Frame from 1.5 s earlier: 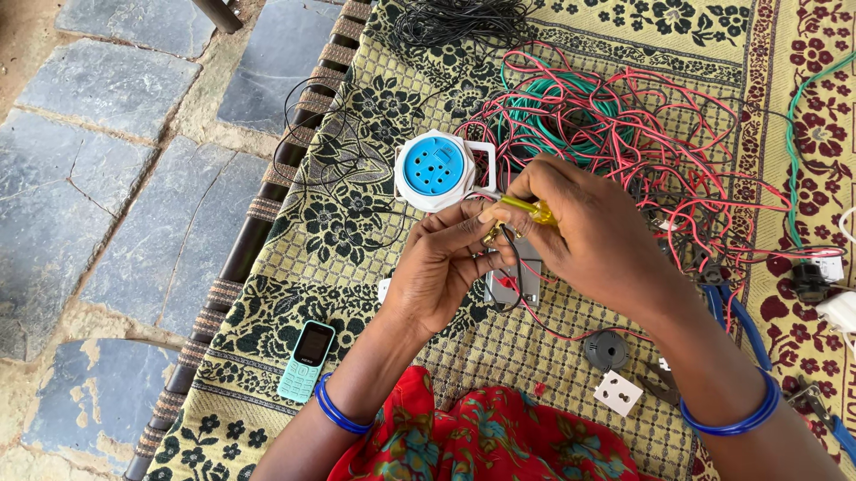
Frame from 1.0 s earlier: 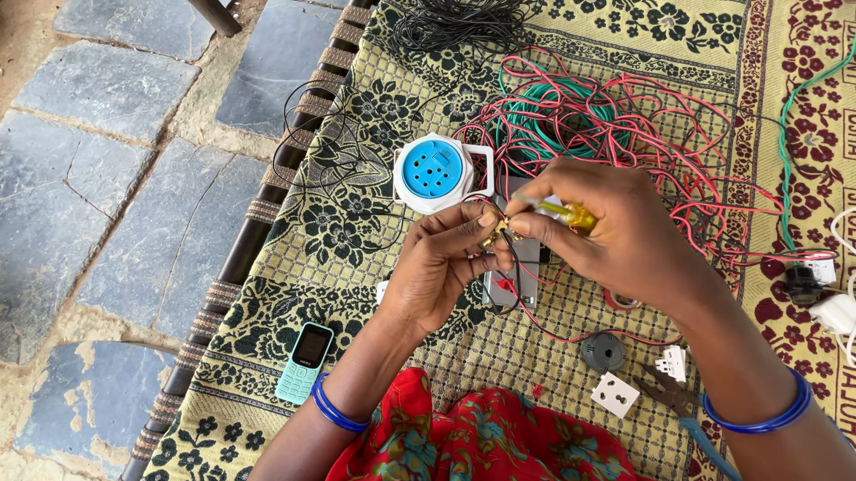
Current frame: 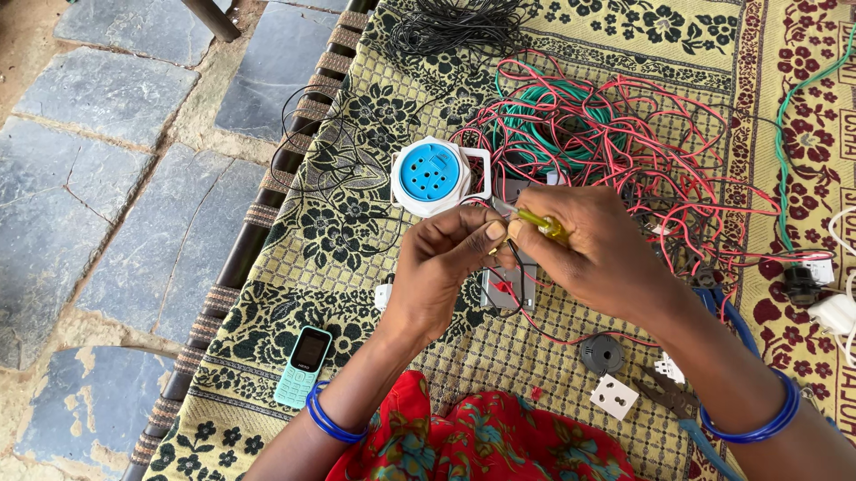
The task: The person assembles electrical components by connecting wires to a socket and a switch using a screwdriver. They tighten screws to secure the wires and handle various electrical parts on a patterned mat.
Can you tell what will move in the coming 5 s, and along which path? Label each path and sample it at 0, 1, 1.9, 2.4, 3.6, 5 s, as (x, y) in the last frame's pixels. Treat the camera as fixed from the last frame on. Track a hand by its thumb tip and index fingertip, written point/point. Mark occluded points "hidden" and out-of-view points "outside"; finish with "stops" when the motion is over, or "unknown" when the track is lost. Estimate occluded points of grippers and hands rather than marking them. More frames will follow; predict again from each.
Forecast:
yellow screwdriver: (535, 220) (613, 279) (589, 305) (552, 264) (582, 251) (605, 246)
small brass terminal: (498, 246) (520, 257) (528, 273) (511, 269) (510, 247) (519, 233)
short black wire: (519, 277) (516, 302) (525, 308) (530, 304) (526, 284) (523, 273)
left hand: (496, 228)/(505, 228) (512, 273)/(518, 239) (508, 268)/(518, 260) (503, 246)/(515, 243) (493, 234)/(510, 231) (499, 219)/(515, 216)
right hand: (515, 228)/(533, 241) (552, 266)/(548, 244) (551, 282)/(548, 262) (550, 270)/(545, 250) (617, 267)/(611, 258) (601, 268)/(599, 241)

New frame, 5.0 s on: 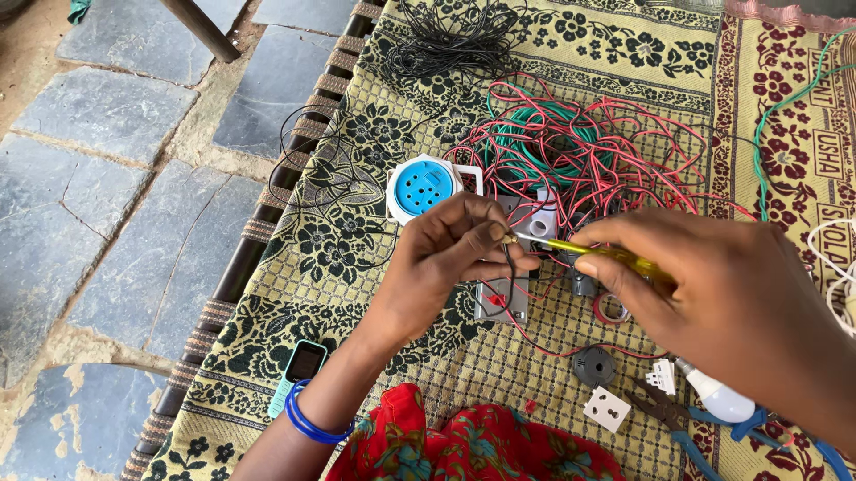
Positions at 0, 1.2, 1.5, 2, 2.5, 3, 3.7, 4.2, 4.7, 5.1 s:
yellow screwdriver: (588, 251) (590, 251) (594, 253) (611, 274) (575, 238) (588, 264) (593, 238) (587, 249) (559, 238) (558, 251)
small brass terminal: (508, 239) (512, 243) (514, 239) (516, 238) (510, 222) (512, 224) (506, 209) (508, 215) (504, 204) (507, 207)
short black wire: (512, 278) (516, 280) (517, 276) (509, 273) (507, 260) (503, 261) (510, 251) (513, 256) (510, 248) (496, 247)
left hand: (489, 226)/(504, 224) (494, 226)/(509, 228) (494, 229)/(511, 223) (499, 247)/(521, 219) (493, 218)/(512, 206) (492, 232)/(515, 204) (473, 199)/(496, 192) (479, 204)/(503, 197) (482, 198)/(494, 169) (494, 202)/(502, 171)
right hand: (585, 272)/(583, 246) (625, 293)/(603, 246) (618, 292)/(609, 257) (617, 251)/(604, 259) (598, 263)/(608, 245) (602, 259)/(584, 250) (607, 271)/(615, 245) (602, 280)/(606, 253) (579, 275)/(594, 243) (577, 275)/(581, 264)

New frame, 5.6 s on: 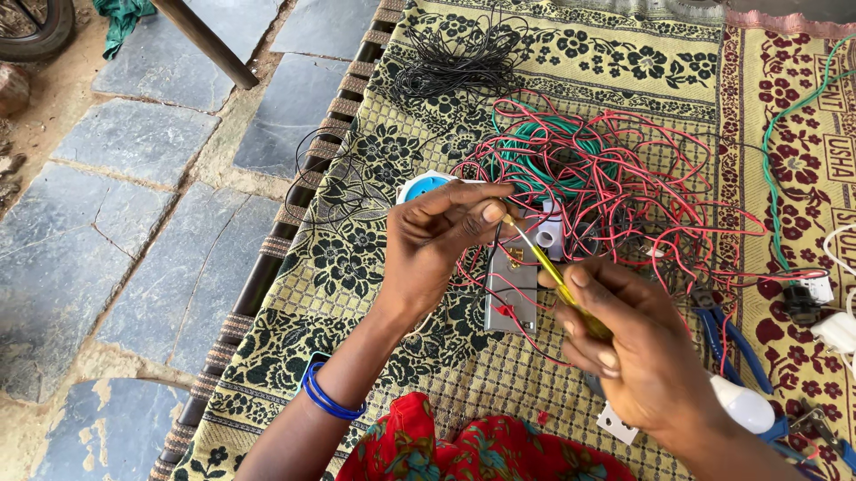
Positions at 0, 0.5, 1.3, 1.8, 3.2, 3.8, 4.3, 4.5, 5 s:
yellow screwdriver: (556, 274) (558, 254) (530, 246) (537, 257) (568, 268) (576, 303) (575, 303) (575, 296) (552, 268)
small brass terminal: (507, 218) (478, 195) (489, 209) (485, 211) (511, 253) (521, 283) (521, 278) (523, 273) (493, 240)
short black wire: (492, 251) (468, 235) (482, 247) (479, 248) (505, 293) (503, 330) (505, 330) (507, 308) (514, 297)
left hand: (493, 215)/(504, 193) (458, 185)/(477, 184) (469, 198)/(488, 191) (467, 201)/(488, 186) (497, 265)/(508, 237) (504, 292)/(509, 273) (509, 291)/(512, 264) (512, 280)/(517, 261) (468, 249)/(476, 228)
right hand: (585, 281)/(556, 285) (550, 260)/(551, 233) (546, 277)/(543, 249) (551, 283)/(537, 254) (525, 267)/(535, 252) (537, 281)/(541, 263) (536, 281)/(541, 264) (533, 278)/(541, 260) (515, 271)/(517, 255)

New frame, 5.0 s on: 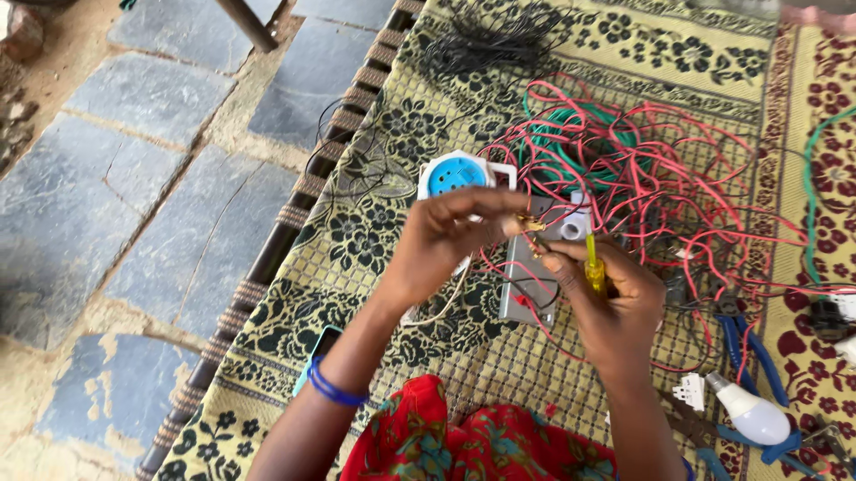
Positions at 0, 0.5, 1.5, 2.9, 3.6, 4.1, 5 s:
yellow screwdriver: (593, 261) (584, 269) (768, 286) outside outside outside outside
small brass terminal: (531, 226) (533, 242) (683, 241) (800, 245) outside (840, 240) outside
short black wire: (548, 287) (541, 262) (697, 267) (818, 282) (848, 316) (839, 303) (834, 319)
white plastic socket body: (461, 265) (455, 255) (620, 120) (733, 160) (737, 269) (753, 273) (837, 229)
left hand: (504, 234)/(514, 213) (459, 263)/(450, 231) (647, 48)/(626, 78) (760, 15)/(772, 115) outside/(806, 221) outside/(810, 228) outside
right hand: (552, 260)/(555, 244) (547, 277)/(551, 265) (718, 283)/(712, 266) (844, 313)/(846, 291) outside outside outside

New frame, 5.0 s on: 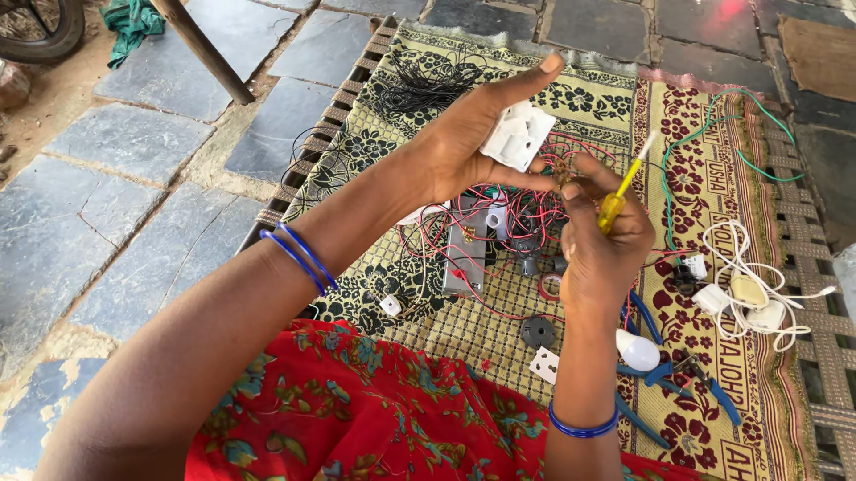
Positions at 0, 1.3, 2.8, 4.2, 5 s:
yellow screwdriver: (621, 194) (662, 219) (664, 233) (614, 210) (630, 195)
small brass terminal: (562, 176) (576, 188) (589, 186) hidden (563, 169)
short black wire: (556, 203) hidden hidden hidden (552, 223)
white plastic socket body: (518, 136) (585, 160) (603, 166) (589, 168) (573, 153)
left hand: (546, 58)/(550, 99) (592, 91)/(607, 139) (597, 142)/(609, 128) (580, 153)/(595, 138) (586, 184)/(610, 132)
right hand: (572, 192)/(583, 168) (602, 209)/(602, 184) (608, 207)/(617, 201) (561, 191)/(584, 201) (575, 180)/(587, 186)

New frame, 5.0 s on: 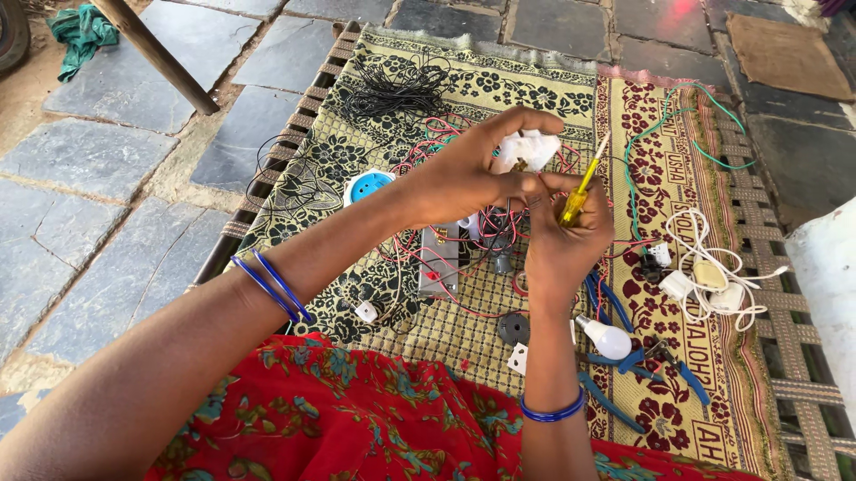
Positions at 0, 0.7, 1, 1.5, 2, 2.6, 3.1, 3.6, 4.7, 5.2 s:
yellow screwdriver: (583, 188) (508, 196) (479, 166) (447, 150) (439, 146) (443, 160) (455, 179) (447, 178) (463, 179) (461, 167)
small brass terminal: (519, 167) (431, 127) (433, 133) (433, 138) (433, 140) (438, 148) (441, 144) (443, 156) (433, 168) (431, 168)
short black wire: (512, 220) (431, 158) (426, 160) (430, 163) (429, 166) (432, 174) (430, 171) (429, 184) (429, 189) (441, 199)
white plastic socket body: (526, 151) (436, 115) (433, 119) (434, 131) (434, 131) (443, 135) (445, 129) (426, 136) (417, 142) (423, 146)
left hand: (539, 180)/(560, 129) (438, 118)/(455, 89) (428, 110)/(450, 91) (425, 111)/(448, 102) (423, 121)/(444, 104) (433, 133)/(450, 120) (435, 128)/(451, 114) (406, 118)/(434, 123) (409, 130)/(424, 137) (408, 128)/(428, 134)
right hand: (532, 177)/(543, 183) (494, 200)/(500, 162) (471, 171)/(468, 145) (452, 169)/(449, 145) (449, 178)/(443, 146) (451, 198)/(446, 157) (460, 183)/(452, 172) (450, 195)/(450, 182) (443, 186)/(446, 173) (448, 186)/(445, 179)

